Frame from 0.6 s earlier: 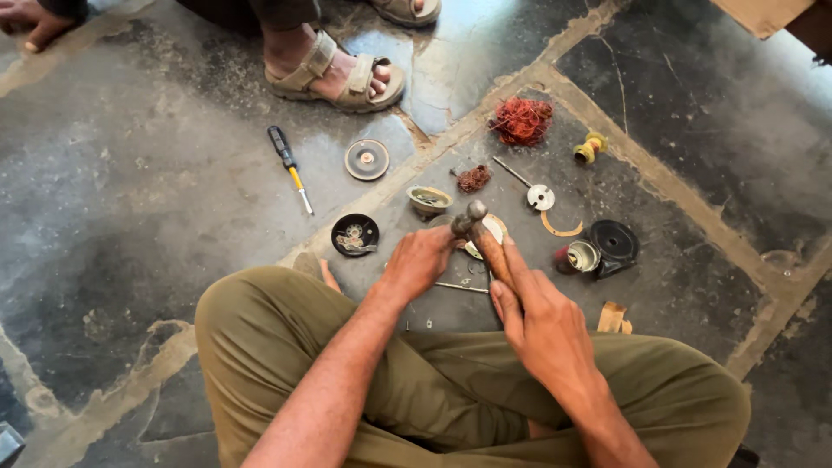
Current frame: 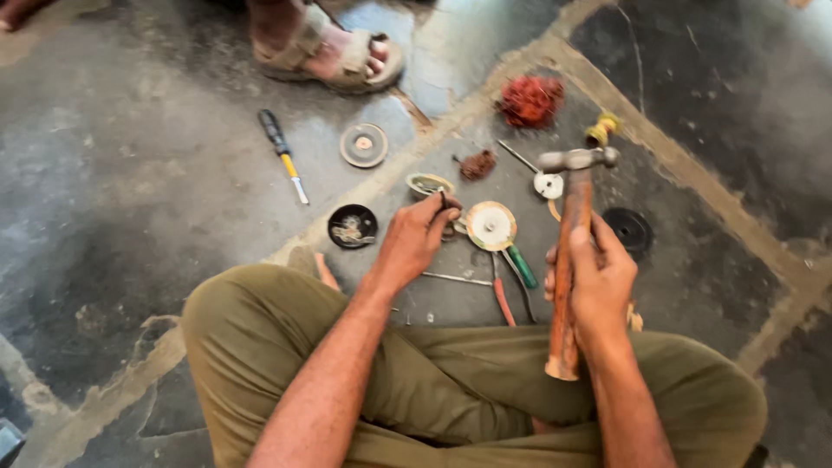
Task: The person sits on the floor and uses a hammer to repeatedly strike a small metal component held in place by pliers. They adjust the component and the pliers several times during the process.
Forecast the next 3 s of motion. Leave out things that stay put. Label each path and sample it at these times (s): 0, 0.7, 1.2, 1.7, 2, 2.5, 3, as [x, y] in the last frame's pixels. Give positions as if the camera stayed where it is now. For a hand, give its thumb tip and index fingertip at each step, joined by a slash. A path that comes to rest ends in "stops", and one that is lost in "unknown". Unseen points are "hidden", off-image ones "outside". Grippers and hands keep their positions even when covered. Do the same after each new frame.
ball-peen hammer with wooden handle: [572, 247] [581, 263] [585, 268] [585, 265] [584, 263] [580, 274] [519, 279]
thin dark metal punch: [443, 200] [463, 222] [437, 193] [442, 221] [447, 241] [459, 248] hidden
small metal component: [451, 230] [451, 230] [451, 230] [451, 230] [465, 269] [469, 270] hidden
left hand: [452, 216]/[453, 209] [463, 232]/[465, 225] [449, 205]/[444, 206] [452, 238]/[448, 234] [453, 256]/[454, 249] [459, 264]/[458, 255] [468, 263]/[465, 254]
right hand: [579, 231]/[574, 216] [600, 231]/[578, 230] [604, 237]/[581, 235] [606, 233]/[583, 232] [607, 231]/[585, 224] [582, 247]/[579, 219] [522, 311]/[540, 255]

